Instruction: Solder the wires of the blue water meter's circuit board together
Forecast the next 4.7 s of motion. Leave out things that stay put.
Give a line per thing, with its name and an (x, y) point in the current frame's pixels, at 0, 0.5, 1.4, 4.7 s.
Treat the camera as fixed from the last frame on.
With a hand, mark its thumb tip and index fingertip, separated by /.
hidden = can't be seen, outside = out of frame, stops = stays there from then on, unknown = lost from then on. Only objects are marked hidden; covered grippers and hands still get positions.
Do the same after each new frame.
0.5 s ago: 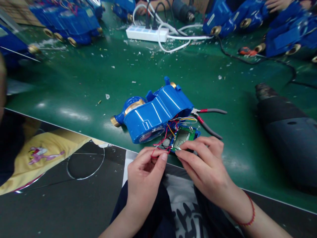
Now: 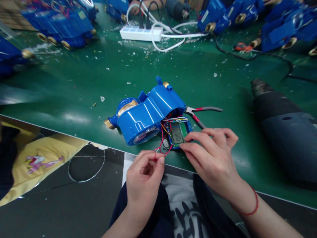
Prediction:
circuit board module with wires: (177, 134) (178, 134) (178, 131) (174, 145)
left hand: (163, 158)/(162, 161) (162, 159)/(162, 159) (160, 162)/(162, 161) (144, 165)/(148, 160)
right hand: (185, 147)/(183, 147) (176, 157)/(170, 157) (169, 148)/(167, 149) unknown

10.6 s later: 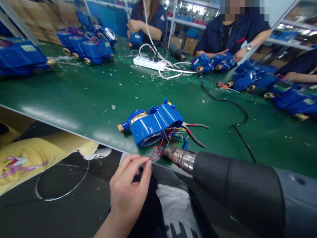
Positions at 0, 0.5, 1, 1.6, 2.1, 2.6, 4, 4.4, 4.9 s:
circuit board module with wires: (175, 144) (176, 149) (175, 148) (171, 138) (173, 139) (173, 140) (172, 137) (171, 136) (174, 139)
left hand: (149, 163)/(151, 160) (149, 162)/(150, 162) (149, 162)/(148, 162) (156, 162)/(154, 163) (157, 162)/(156, 166) (154, 161)/(153, 164) (156, 163)/(158, 160) (156, 163)/(158, 161) (159, 164)/(162, 164)

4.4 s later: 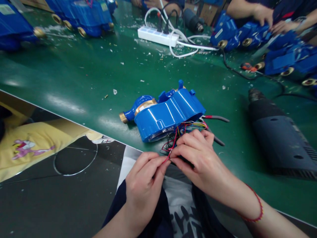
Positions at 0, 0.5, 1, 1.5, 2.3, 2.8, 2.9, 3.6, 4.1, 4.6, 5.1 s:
circuit board module with wires: (185, 132) (189, 136) (189, 143) (189, 140) (192, 133) (192, 133) (192, 134) (183, 142) (193, 133) (204, 137) (202, 136)
left hand: (165, 162)/(168, 161) (169, 164)/(172, 165) (168, 162)/(169, 161) (166, 162)/(168, 158) (170, 159)/(169, 164) (171, 161)/(172, 162) (171, 162)/(173, 161) (173, 165)/(178, 159) (190, 166)/(194, 160) (181, 155)/(170, 143) (193, 154)/(179, 152)
right hand: (172, 156)/(173, 161) (180, 156)/(178, 160) (198, 172)/(196, 178) (185, 162)/(174, 160) (186, 155)/(183, 154) (190, 153)/(183, 155) (192, 150)/(185, 151) (187, 138)/(182, 138) (189, 156)/(183, 149) (216, 142)/(210, 147) (217, 143)/(211, 148)

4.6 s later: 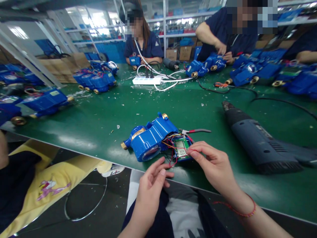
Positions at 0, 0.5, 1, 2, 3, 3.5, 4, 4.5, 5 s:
left hand: (167, 167)/(163, 160) (174, 164)/(170, 166) (168, 166)/(168, 168) (167, 165)/(168, 165) (176, 166)/(177, 165) (176, 167)/(178, 162) (167, 156)/(168, 149) (169, 154)/(170, 151) (168, 155)/(170, 151)
right hand: (189, 151)/(187, 156) (190, 152)/(188, 157) (187, 150)/(185, 156) (187, 149)/(185, 153) (190, 152)/(191, 154) (179, 158)/(177, 158) (179, 153)/(178, 155) (176, 152)/(174, 153) (179, 150)/(178, 152)

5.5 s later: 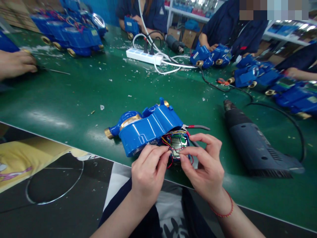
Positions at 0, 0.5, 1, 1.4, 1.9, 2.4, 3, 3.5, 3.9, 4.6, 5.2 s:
blue water meter: (148, 130) (148, 130) (148, 130) (148, 130) (148, 130) (145, 129) (146, 128) (173, 119) stops
circuit board module with wires: (178, 145) (177, 147) (178, 147) (178, 147) (177, 152) (172, 160) (168, 159) (167, 155) (167, 156) (158, 157) (160, 156)
left hand: (167, 153)/(168, 150) (155, 158)/(160, 154) (166, 169)/(163, 173) (157, 167)/(151, 169) (162, 169)/(157, 172) (154, 171)/(148, 174) (149, 171)/(143, 173) (146, 148)/(142, 151) (146, 144)/(142, 148) (147, 143)/(142, 147) (147, 151)/(145, 154)
right hand: (184, 153)/(182, 154) (181, 163)/(179, 165) (175, 172)/(169, 171) (183, 184)/(173, 180) (183, 139)/(179, 134) (166, 129)/(153, 118) (163, 133)/(154, 112) (176, 127)/(181, 110) (179, 137)/(176, 130) (164, 139)/(159, 146) (164, 144)/(160, 145)

